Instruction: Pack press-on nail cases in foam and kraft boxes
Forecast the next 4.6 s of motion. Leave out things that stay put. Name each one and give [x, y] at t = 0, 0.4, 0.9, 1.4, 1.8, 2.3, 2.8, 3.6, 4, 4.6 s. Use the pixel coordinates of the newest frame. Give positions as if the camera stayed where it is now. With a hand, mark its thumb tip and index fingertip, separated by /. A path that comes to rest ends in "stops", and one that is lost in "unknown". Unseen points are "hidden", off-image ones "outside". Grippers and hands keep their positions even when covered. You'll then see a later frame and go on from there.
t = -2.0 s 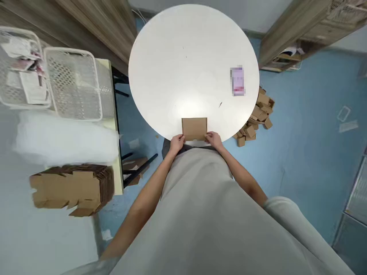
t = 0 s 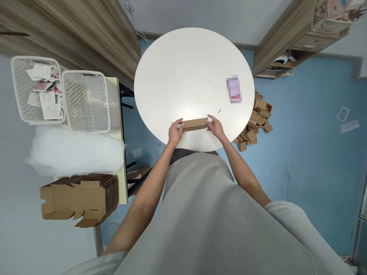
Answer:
small kraft cardboard box: [195, 125] [194, 126] [194, 127] [194, 128] [196, 135] [200, 146] [226, 165] [273, 152] [290, 142] [287, 133]
left hand: [183, 123]/[183, 119] [187, 130]/[185, 122] [187, 132]/[184, 124] [185, 129]/[183, 124] [188, 142]/[186, 138] [193, 155]/[189, 149] [214, 164]/[212, 160] [261, 154]/[259, 151] [278, 147]/[276, 143] [283, 155]/[281, 152]
right hand: [205, 119]/[206, 116] [203, 128]/[204, 118] [203, 129]/[204, 120] [206, 128]/[205, 123] [206, 142]/[205, 137] [211, 153]/[210, 147] [233, 177]/[236, 176] [283, 159]/[279, 161] [296, 153]/[291, 152] [293, 162]/[290, 164]

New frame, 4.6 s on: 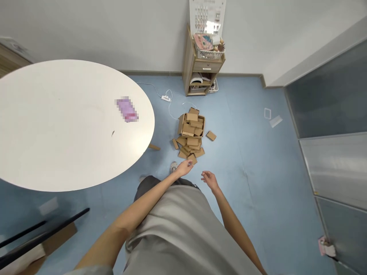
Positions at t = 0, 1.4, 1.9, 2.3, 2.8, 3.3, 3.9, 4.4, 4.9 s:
left hand: [195, 166]/[194, 163] outside outside outside outside outside outside outside outside
right hand: [200, 171]/[202, 173] [28, 186]/[53, 180] outside/[24, 183] outside outside outside outside outside outside

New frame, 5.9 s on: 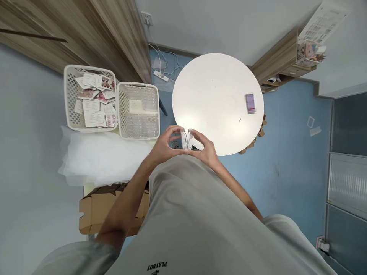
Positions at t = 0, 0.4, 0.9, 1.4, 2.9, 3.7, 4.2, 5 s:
clear hinged plastic case: [186, 139] [188, 139] [185, 137] [186, 129] [189, 131] [191, 131] [195, 124] [194, 123]
left hand: [190, 152]/[185, 130] [180, 140]/[179, 126] [187, 143]/[184, 119] [193, 144]/[166, 112] [183, 133]/[179, 123] [189, 129]/[188, 129] [176, 131]/[175, 130] [110, 117]/[98, 113]
right hand: [183, 151]/[187, 128] [185, 149]/[189, 122] [181, 156]/[191, 121] [189, 133]/[187, 132] [197, 128]/[193, 133] [192, 128]/[193, 133] [198, 122]/[197, 125] [139, 122]/[143, 124]

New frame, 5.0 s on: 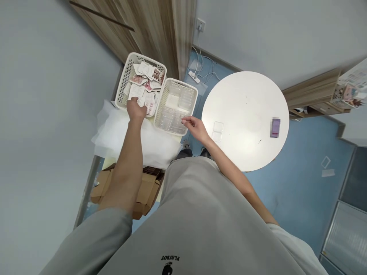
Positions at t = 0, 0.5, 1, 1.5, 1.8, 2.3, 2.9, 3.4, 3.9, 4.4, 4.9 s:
clear hinged plastic case: [217, 131] [217, 131] [217, 131] [217, 131] [217, 131] [217, 131] [220, 131] [235, 130] [233, 141] [250, 153] [267, 155]
card of press-on nails: hidden hidden [195, 125] [215, 139] [215, 140] [216, 137] [219, 137] [230, 138] [230, 146] [248, 153] [263, 155]
left hand: [150, 105]/[141, 98] [149, 102]/[136, 94] [195, 126]/[197, 125] [215, 137]/[212, 137] [213, 140]/[210, 140] [211, 138]/[209, 133] [220, 135]/[217, 134] [231, 134]/[230, 127] [229, 143]/[230, 132] [250, 151]/[246, 141] [269, 155]/[261, 145]
right hand: [180, 120]/[180, 121] [173, 119]/[173, 121] [203, 127]/[200, 128] [218, 139]/[218, 142] [219, 139]/[219, 142] [220, 137]/[219, 138] [225, 136]/[223, 139] [240, 140]/[237, 143] [240, 150]/[235, 145] [258, 151]/[248, 146] [271, 152]/[260, 148]

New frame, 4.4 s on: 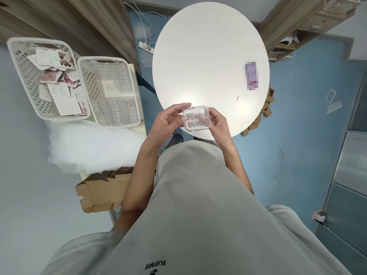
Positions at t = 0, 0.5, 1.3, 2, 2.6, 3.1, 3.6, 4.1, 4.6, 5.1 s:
clear hinged plastic case: [196, 118] [226, 113] [224, 109] [209, 96] [214, 93] stops
card of press-on nails: [196, 120] [225, 114] [225, 111] [209, 96] [214, 93] stops
white foam sheet: hidden hidden hidden hidden hidden hidden hidden [93, 146] [95, 153] [145, 130]
left hand: [189, 117]/[190, 105] [222, 113]/[216, 104] [226, 117]/[211, 98] [193, 112]/[185, 104] [187, 127]/[181, 125] [142, 152]/[134, 150] [136, 144]/[125, 142] [121, 146]/[125, 144] [116, 154]/[117, 147] [175, 141]/[174, 134]
right hand: [199, 113]/[197, 111] [225, 109]/[218, 108] [231, 114]/[223, 111] [213, 100]/[213, 101] [217, 96]/[219, 95] [221, 95]/[221, 95] [195, 111]/[196, 109] [183, 124]/[185, 122] [150, 146]/[155, 140] [163, 129]/[163, 122]

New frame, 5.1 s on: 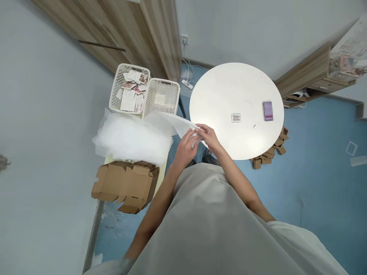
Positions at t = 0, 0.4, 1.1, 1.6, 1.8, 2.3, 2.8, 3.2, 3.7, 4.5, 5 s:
clear hinged plastic case: [236, 118] [236, 118] [236, 118] [236, 118] [236, 118] [236, 118] [235, 116] [234, 118] [223, 128] stops
card of press-on nails: [236, 118] [236, 118] [236, 118] [236, 118] [236, 118] [236, 118] [235, 116] [234, 118] [223, 128] stops
white foam sheet: [181, 127] [212, 119] [215, 120] [216, 116] [215, 119] [214, 116] [213, 115] [213, 117] [213, 116] [213, 116] [216, 114]
left hand: [200, 141]/[201, 136] [209, 126]/[206, 131] [210, 116]/[209, 116] [217, 125]/[216, 128] [214, 124]/[213, 127] [207, 122]/[205, 126] [205, 122]/[203, 124] [205, 123]/[203, 124] [204, 124]/[204, 124] [205, 125]/[203, 123] [214, 120]/[212, 121]
right hand: [195, 128]/[194, 125] [231, 127]/[227, 132] [225, 132]/[225, 137] [226, 124]/[226, 133] [226, 127]/[228, 132] [227, 129]/[228, 131] [232, 123]/[231, 122] [233, 120]/[233, 116] [224, 132]/[221, 126] stops

